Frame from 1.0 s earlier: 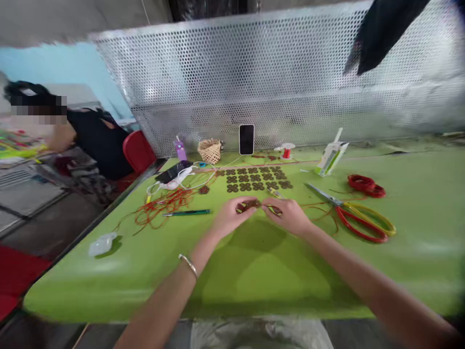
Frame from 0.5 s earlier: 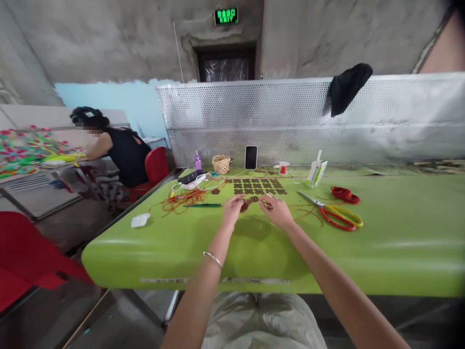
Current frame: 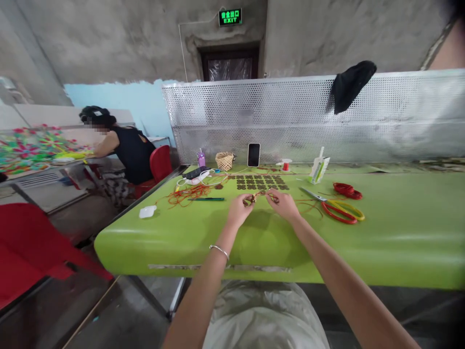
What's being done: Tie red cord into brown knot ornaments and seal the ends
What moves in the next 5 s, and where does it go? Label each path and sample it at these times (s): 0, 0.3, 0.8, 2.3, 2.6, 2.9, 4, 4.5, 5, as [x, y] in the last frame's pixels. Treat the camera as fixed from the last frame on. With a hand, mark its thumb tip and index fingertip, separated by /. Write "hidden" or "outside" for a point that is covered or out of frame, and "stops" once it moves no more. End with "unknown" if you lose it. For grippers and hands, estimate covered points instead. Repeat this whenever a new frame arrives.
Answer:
brown knot ornament: [251, 200] [252, 199] [254, 197] [261, 199] [259, 201] [257, 201] [257, 202] [255, 204] [260, 206]
right hand: [267, 196]/[265, 198] [266, 196]/[265, 198] [264, 198]/[262, 199] [267, 197]/[266, 199] [267, 198]/[266, 199] [267, 197]/[266, 197] [265, 202]/[265, 202] [266, 204]/[266, 203] [268, 208]/[267, 207]

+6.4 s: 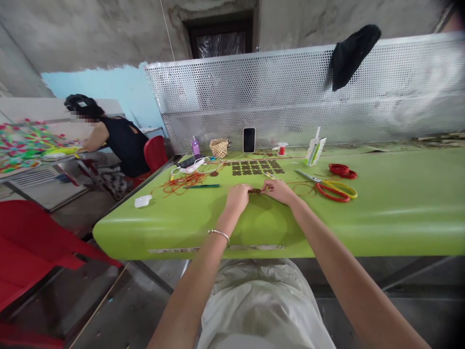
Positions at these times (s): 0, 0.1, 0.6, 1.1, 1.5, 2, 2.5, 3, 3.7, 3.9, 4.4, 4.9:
left hand: [245, 192]/[254, 191] [244, 192]/[254, 190] [247, 193]/[257, 190] [248, 192]/[256, 190] [250, 194]/[259, 188] [251, 195]/[259, 189] [251, 194]/[258, 190] [252, 195]/[258, 193] [237, 190]/[244, 186] [239, 191]/[247, 186] [241, 190]/[250, 188] [242, 190]/[251, 186]

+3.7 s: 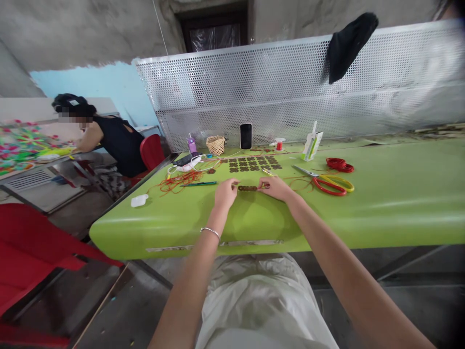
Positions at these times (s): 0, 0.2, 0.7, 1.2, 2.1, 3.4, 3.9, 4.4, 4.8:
left hand: [234, 187]/[241, 182] [236, 188]/[244, 182] [238, 187]/[247, 184] [239, 187]/[248, 183] [241, 190]/[252, 186] [255, 187]/[257, 188] [246, 184]/[250, 183] [248, 184]/[252, 184] [254, 188]/[254, 186]
right hand: [258, 190]/[259, 191] [259, 189]/[260, 190] [258, 190]/[260, 190] [258, 190]/[260, 190] [259, 189]/[260, 189] [259, 186]/[260, 187] [260, 180]/[264, 181] stops

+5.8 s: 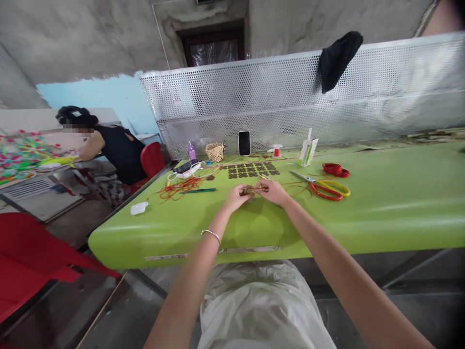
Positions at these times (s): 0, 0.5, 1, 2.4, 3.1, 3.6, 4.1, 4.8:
brown knot ornament: [250, 191] [249, 193] [243, 190] [235, 184] [240, 187] [242, 187] stops
length of red cord: [290, 184] [291, 184] [263, 177] [270, 186] [276, 188] [280, 189] stops
left hand: [254, 196]/[252, 189] [254, 191]/[251, 189] [247, 186]/[244, 185] [237, 181]/[233, 181] [243, 182]/[239, 182] [245, 183]/[242, 182] stops
right hand: [256, 191]/[257, 192] [255, 190]/[255, 191] [263, 177]/[262, 179] [304, 158]/[296, 166] [250, 193]/[258, 199] [248, 195]/[255, 202] stops

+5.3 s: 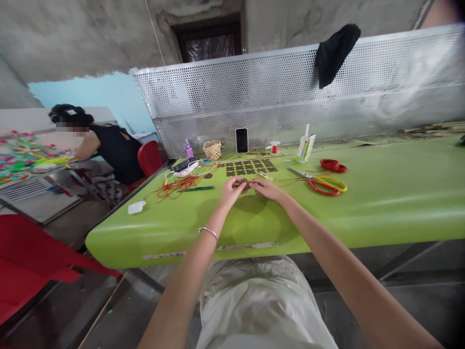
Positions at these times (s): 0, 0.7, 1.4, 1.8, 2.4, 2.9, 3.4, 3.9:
length of red cord: [283, 182] [283, 183] [251, 181] [250, 182] [251, 181] [252, 182] [254, 184] [255, 186]
left hand: [249, 183]/[246, 182] [248, 183]/[245, 182] [248, 182]/[245, 182] [248, 184]/[246, 184] [242, 180]/[240, 177] [240, 178]/[238, 177] [241, 180]/[240, 178] [244, 181]/[243, 179]
right hand: [248, 184]/[246, 186] [249, 191]/[248, 188] [248, 191]/[248, 186] [248, 192]/[248, 189] [253, 188]/[253, 187] [257, 186]/[257, 184] [256, 177]/[260, 187] [248, 197]/[242, 185]

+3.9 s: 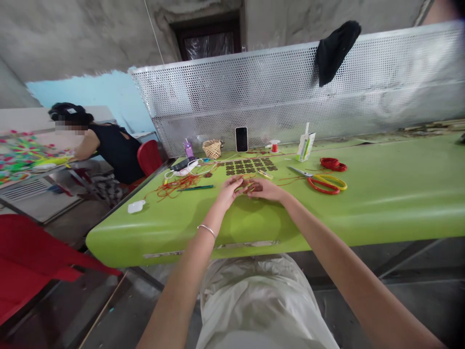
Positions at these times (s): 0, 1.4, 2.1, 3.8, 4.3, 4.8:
brown knot ornament: [245, 187] [241, 195] [236, 191] [241, 195] stops
length of red cord: [254, 185] [270, 187] [252, 183] [266, 182] [274, 181] [275, 182]
left hand: [244, 180]/[243, 178] [241, 198]/[246, 196] [238, 190]/[241, 187] [240, 188]/[244, 193] [238, 191]/[243, 194] [237, 189]/[240, 191]
right hand: [248, 195]/[242, 184] [292, 165]/[290, 157] [256, 182]/[254, 184] unknown

